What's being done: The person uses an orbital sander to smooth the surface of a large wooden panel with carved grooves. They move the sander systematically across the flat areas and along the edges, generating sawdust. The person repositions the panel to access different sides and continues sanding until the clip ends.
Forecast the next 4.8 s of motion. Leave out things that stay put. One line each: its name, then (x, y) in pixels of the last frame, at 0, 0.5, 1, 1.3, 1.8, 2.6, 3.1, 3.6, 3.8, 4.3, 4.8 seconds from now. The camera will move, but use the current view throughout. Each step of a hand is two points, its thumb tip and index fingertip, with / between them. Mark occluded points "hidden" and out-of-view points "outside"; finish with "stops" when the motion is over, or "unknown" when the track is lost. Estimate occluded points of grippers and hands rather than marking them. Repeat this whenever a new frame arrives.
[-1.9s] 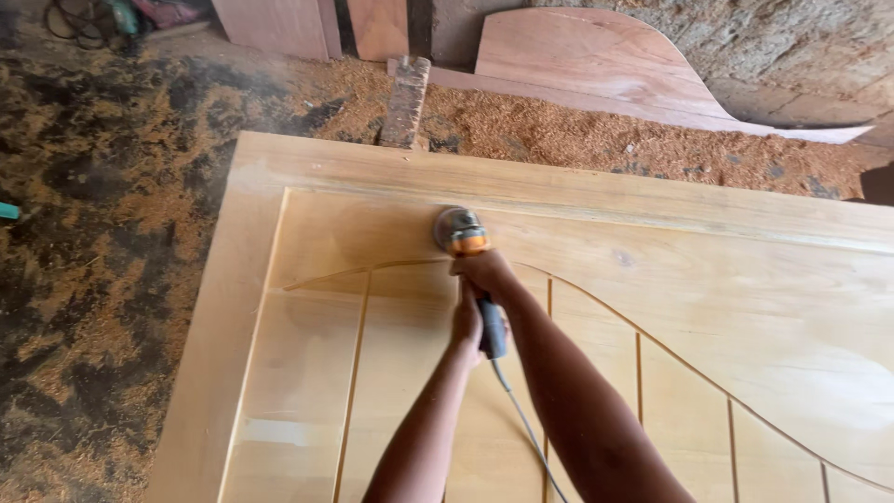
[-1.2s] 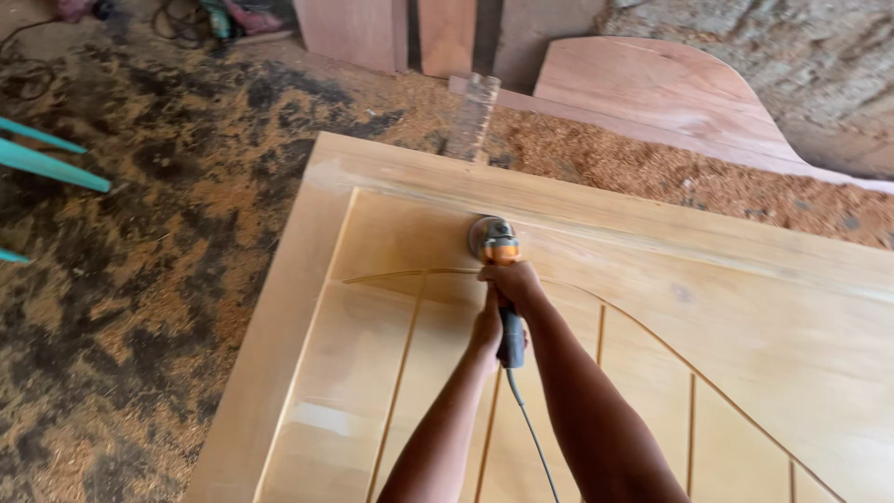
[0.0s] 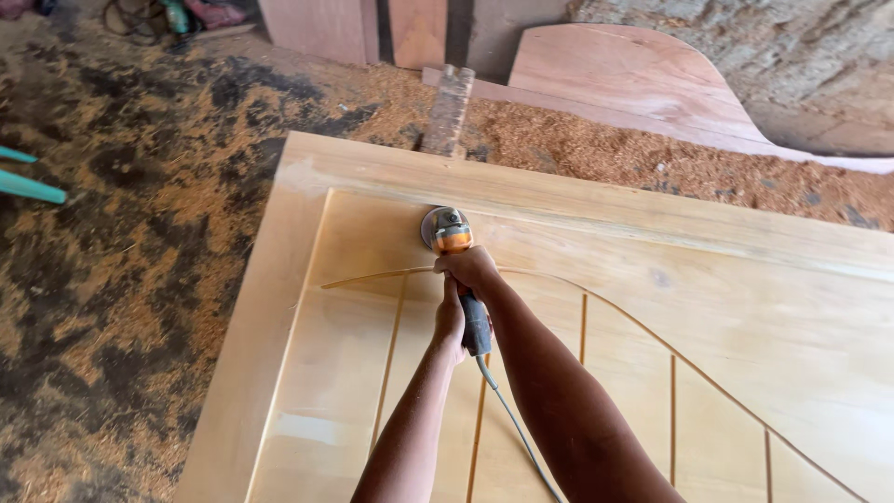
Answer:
orange and black corded sander: (455, 249) (549, 256) (565, 278) (470, 275) (566, 282) (392, 250) (614, 282) (459, 264) (395, 255) (471, 252) (400, 246)
left hand: (448, 272)/(479, 299) (542, 274)/(563, 305) (555, 297)/(574, 328) (469, 301)/(496, 323) (552, 300)/(572, 330) (392, 281)/(425, 298) (592, 300)/(609, 345) (443, 288)/(474, 317) (384, 282)/(419, 302) (443, 276)/(474, 303) (391, 275)/(427, 299)
right hand: (437, 265)/(447, 270) (526, 268)/(535, 271) (539, 290)/(546, 287) (457, 295)/(469, 295) (539, 293)/(548, 296) (382, 272)/(395, 277) (585, 290)/(591, 294) (439, 278)/(449, 283) (378, 271)/(389, 273) (442, 270)/(450, 269) (382, 266)/(395, 271)

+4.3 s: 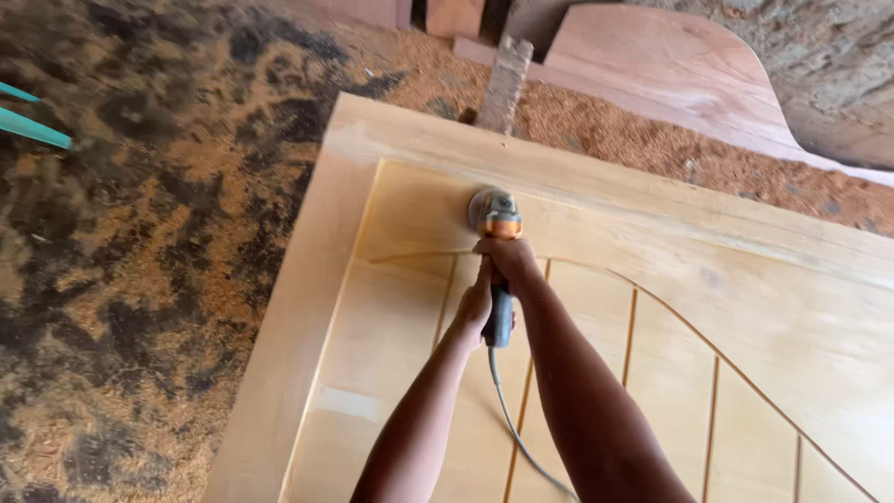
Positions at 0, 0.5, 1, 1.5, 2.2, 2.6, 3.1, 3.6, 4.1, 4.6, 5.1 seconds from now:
orange and black corded sander: (503, 235) (430, 227) (559, 250) (521, 245) (593, 260) (466, 231) (382, 218) (479, 234) (588, 247) (725, 314) (644, 343)
left hand: (477, 260)/(505, 288) (422, 258)/(456, 282) (539, 267)/(562, 303) (527, 276)/(551, 309) (575, 283)/(595, 319) (459, 258)/(491, 281) (376, 247)/(409, 258) (471, 262)/(499, 281) (582, 268)/(608, 298) (705, 337)/(695, 373) (623, 360)/(626, 396)
right hand: (471, 252)/(478, 251) (412, 247)/(424, 253) (528, 260)/(536, 260) (502, 263)/(509, 256) (565, 273)/(573, 276) (447, 247)/(457, 253) (364, 240)/(378, 245) (460, 254)/(470, 260) (568, 262)/(576, 265) (699, 322)/(692, 318) (620, 352)/(613, 351)

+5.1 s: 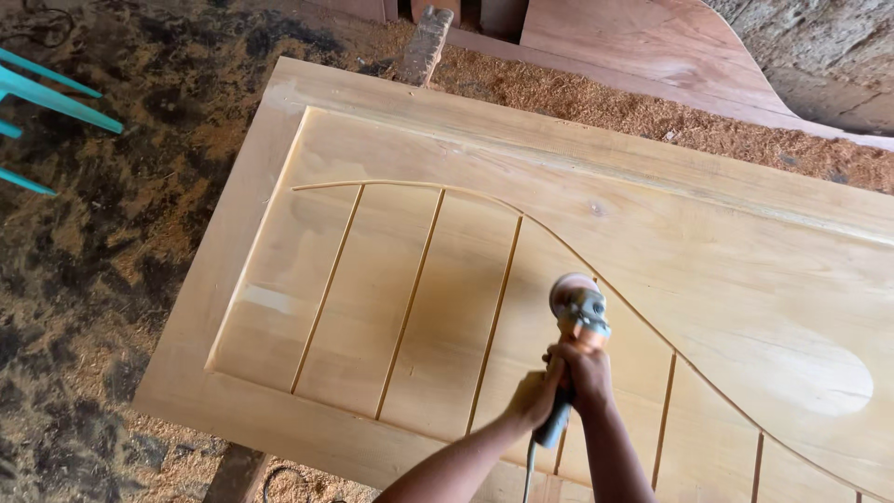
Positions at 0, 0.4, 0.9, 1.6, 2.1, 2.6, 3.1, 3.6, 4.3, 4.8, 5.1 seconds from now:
orange and black corded sander: (585, 340) (526, 249) (476, 222) (523, 228) (534, 233) (441, 226) (638, 278) (537, 239) (657, 318) (514, 258) (529, 332)
left hand: (558, 353)/(564, 394) (501, 264)/(521, 305) (459, 242)/(485, 272) (496, 239)/(520, 276) (509, 247)/(530, 289) (435, 254)/(467, 282) (604, 294)/(615, 340) (509, 249)/(533, 290) (623, 327)/(634, 375) (489, 286)/(517, 318) (501, 357)/(525, 393)
right hand: (557, 345)/(555, 345) (503, 257)/(507, 258) (454, 233)/(462, 238) (498, 236)/(505, 240) (510, 243)/(518, 248) (428, 241)/(439, 240) (600, 278)/(602, 280) (512, 246)/(519, 252) (619, 310)/(622, 314) (493, 270)/(503, 278) (501, 339)/(505, 341)

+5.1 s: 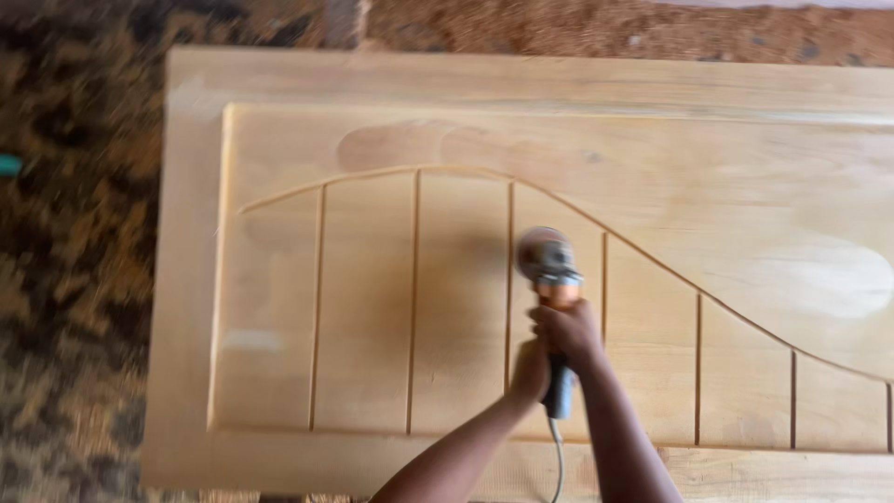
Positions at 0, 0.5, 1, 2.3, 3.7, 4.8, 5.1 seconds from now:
orange and black corded sander: (559, 296) (530, 375) (451, 384) (497, 411) (333, 324) (312, 336) (417, 351)
left hand: (534, 326)/(562, 353) (509, 397)/(538, 431) (439, 411)/(470, 435) (478, 433)/(503, 470) (320, 351)/(360, 379) (303, 369)/(344, 395) (395, 371)/(420, 407)
right hand: (535, 311)/(538, 311) (508, 387)/(511, 385) (431, 403)/(439, 406) (477, 423)/(481, 426) (309, 343)/(316, 340) (298, 359)/(310, 357) (377, 364)/(384, 362)

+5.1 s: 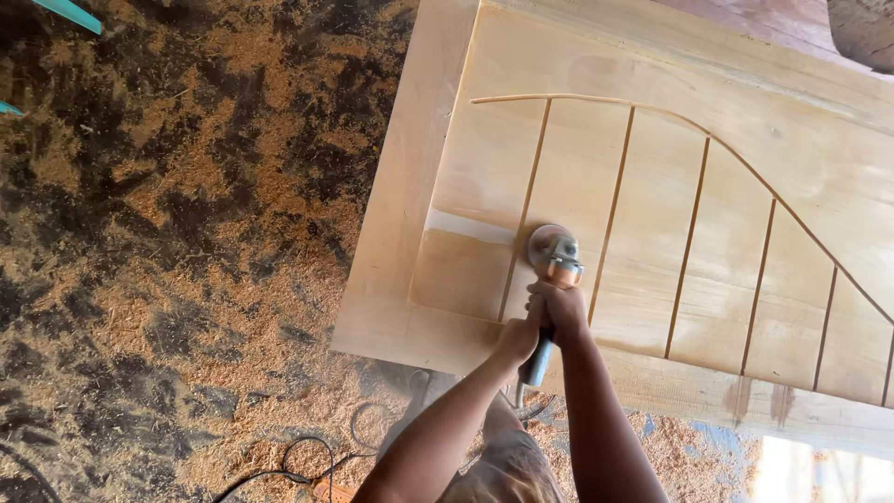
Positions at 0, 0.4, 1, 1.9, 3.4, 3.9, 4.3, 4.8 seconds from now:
orange and black corded sander: (560, 282) (508, 256) (480, 320) (509, 344) (612, 328) (624, 348) (649, 426) outside
left hand: (532, 299)/(539, 338) (487, 277)/(511, 317) (462, 352)/(482, 363) (485, 369)/(499, 405) (550, 351)/(545, 374) (527, 335)/(524, 351) (599, 431)/(587, 427) outside
right hand: (528, 288)/(531, 287) (484, 269)/(490, 271) (465, 335)/(467, 343) (485, 355)/(490, 354) (603, 333)/(603, 334) (598, 341)/(598, 340) (642, 430)/(640, 429) outside

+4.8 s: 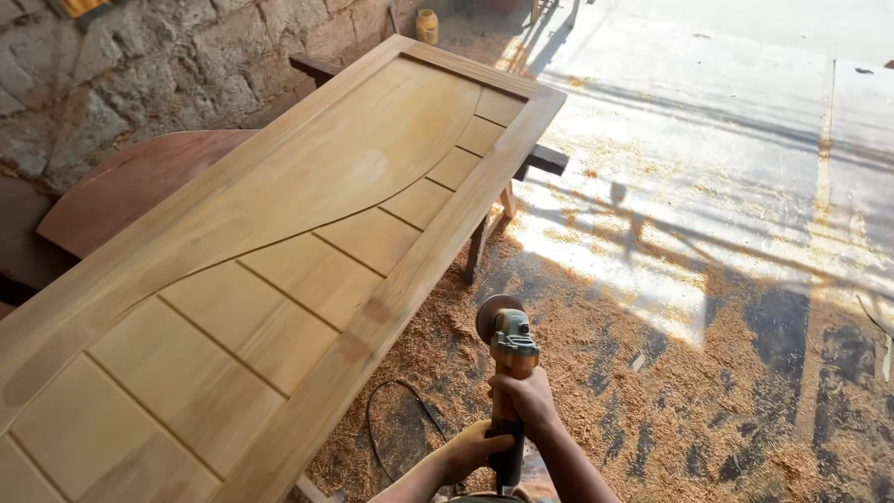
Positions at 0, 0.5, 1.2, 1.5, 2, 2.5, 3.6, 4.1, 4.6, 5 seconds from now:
orange and black corded sander: (513, 369) (625, 273) (670, 157) (631, 96) (529, 96) (474, 119) (428, 184) (459, 196) (458, 188) (408, 181)
left hand: (514, 439)/(519, 440) (574, 395)/(567, 385) (514, 300)/(504, 302) (515, 303)/(512, 308) (567, 243)/(567, 252) (537, 137)/(512, 137) (445, 179)/(442, 173) (475, 189)/(470, 184) (470, 180)/(465, 175) (421, 173)/(419, 169)
right hand: (494, 380)/(495, 375) (599, 277)/(603, 270) (656, 159)/(652, 158) (624, 100)/(617, 104) (532, 103)/(528, 107) (484, 113)/(478, 120) (443, 178)/(442, 178) (473, 184)/(470, 182) (466, 174)/(462, 176) (420, 172)/(417, 170)

